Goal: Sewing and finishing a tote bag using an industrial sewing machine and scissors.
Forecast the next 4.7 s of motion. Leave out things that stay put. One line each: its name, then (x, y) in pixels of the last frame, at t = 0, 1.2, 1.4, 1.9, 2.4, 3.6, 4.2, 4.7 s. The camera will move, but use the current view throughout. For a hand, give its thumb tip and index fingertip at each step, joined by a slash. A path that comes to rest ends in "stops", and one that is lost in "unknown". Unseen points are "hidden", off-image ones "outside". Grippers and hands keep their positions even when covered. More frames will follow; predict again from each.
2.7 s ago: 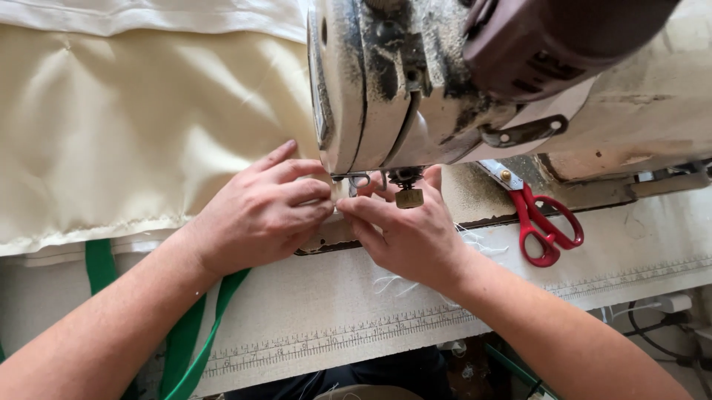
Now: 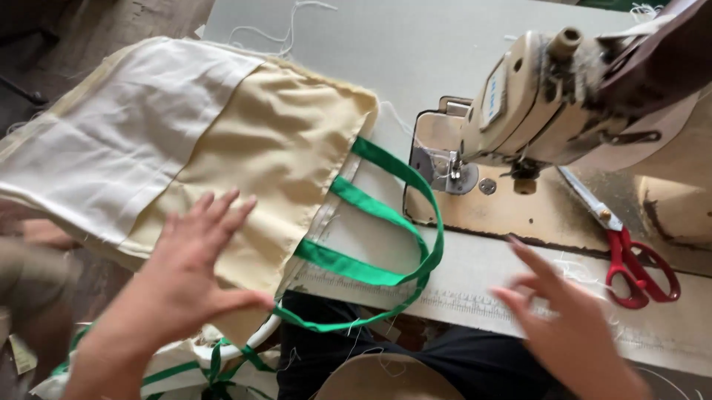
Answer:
cream tote bag with green handles: (200, 167) (214, 166) (239, 165) (212, 170) (229, 176) (243, 214) (247, 161) (226, 189)
left hand: (276, 282)/(261, 191) (288, 20)/(294, 7) (407, 156)/(405, 164) (332, 171)/(340, 161) (338, 167)/(337, 161) (322, 149)/(297, 82) (350, 108)/(389, 82) (357, 203)/(360, 153)
right hand: (529, 291)/(538, 250) (351, 316)/(344, 296) (360, 299)/(360, 299) (357, 287)/(357, 295) (376, 280)/(372, 275) (379, 282)/(363, 270) (377, 296)/(374, 288) (377, 294)/(368, 285)

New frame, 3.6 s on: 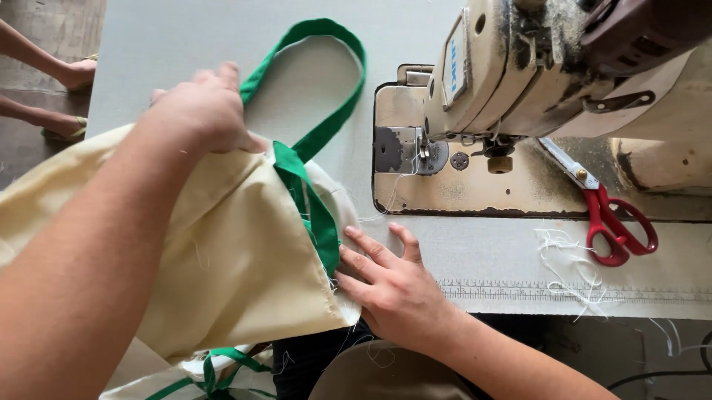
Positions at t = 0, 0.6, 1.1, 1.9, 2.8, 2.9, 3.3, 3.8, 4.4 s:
cream tote bag with green handles: (189, 239) (180, 177) (161, 214) (167, 210) (167, 213) (171, 219) (177, 235) (178, 242) (183, 243)
red-handled scissors: (596, 198) (596, 198) (596, 198) (596, 198) (581, 215) (570, 264) (398, 346) (422, 344) (388, 318)
left hand: (272, 145)/(230, 70) (296, 94)/(337, 57) (321, 201)/(316, 144) (301, 197)/(304, 167) (365, 283)/(327, 169) (369, 283)/(325, 171) (375, 283)/(315, 174) (376, 286)/(315, 176) (370, 290)/(314, 181)
right hand: (356, 288)/(337, 277) (357, 301)/(353, 293) (357, 301)/(345, 293) (352, 304)/(338, 280) (589, 265)/(582, 262) (566, 304)/(559, 321) outside/(384, 389) outside/(416, 387) (359, 368)/(378, 364)

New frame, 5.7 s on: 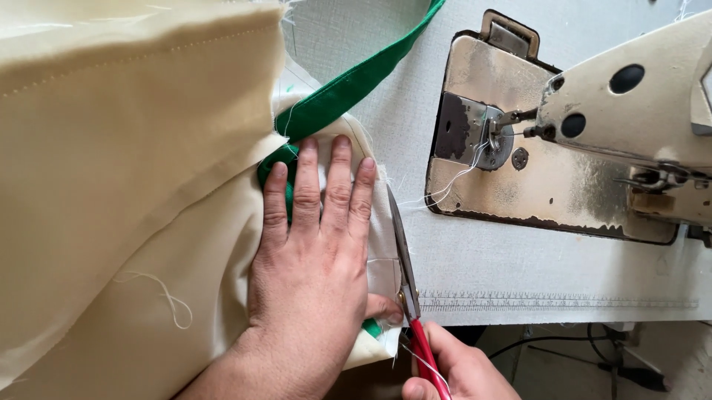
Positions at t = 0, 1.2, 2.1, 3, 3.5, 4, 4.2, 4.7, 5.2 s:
cream tote bag with green handles: (150, 200) (156, 109) (73, 172) hidden hidden hidden hidden (221, 307) hidden
red-handled scissors: (412, 306) (593, 262) (677, 223) stops
left hand: (399, 313)/(368, 159) (389, 288)/(422, 120) (445, 154)/(363, 74) unknown
right hand: (403, 385)/(393, 348) (561, 296)/(565, 303) (620, 97)/(616, 90) (359, 128)/(322, 88) unknown

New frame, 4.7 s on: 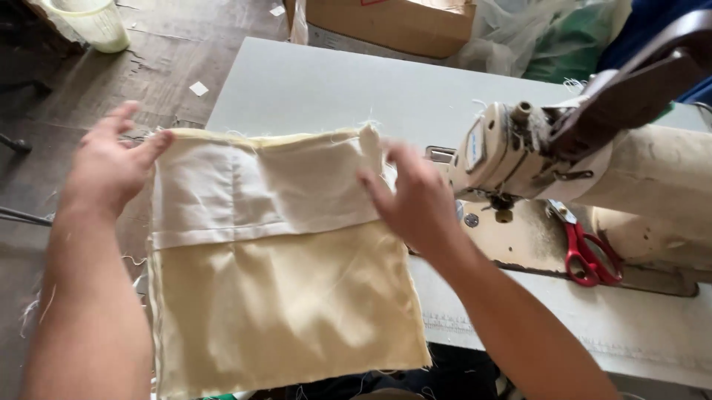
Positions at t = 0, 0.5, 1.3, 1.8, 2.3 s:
cream tote bag with green handles: (284, 256) (202, 126) (253, 298) (256, 312) (237, 318)
left hand: (171, 132)/(134, 108) outside unknown
right hand: (363, 174)/(382, 155) (483, 141)/(502, 148) (461, 275)/(464, 242) (496, 263)/(503, 240) (508, 256)/(499, 218)

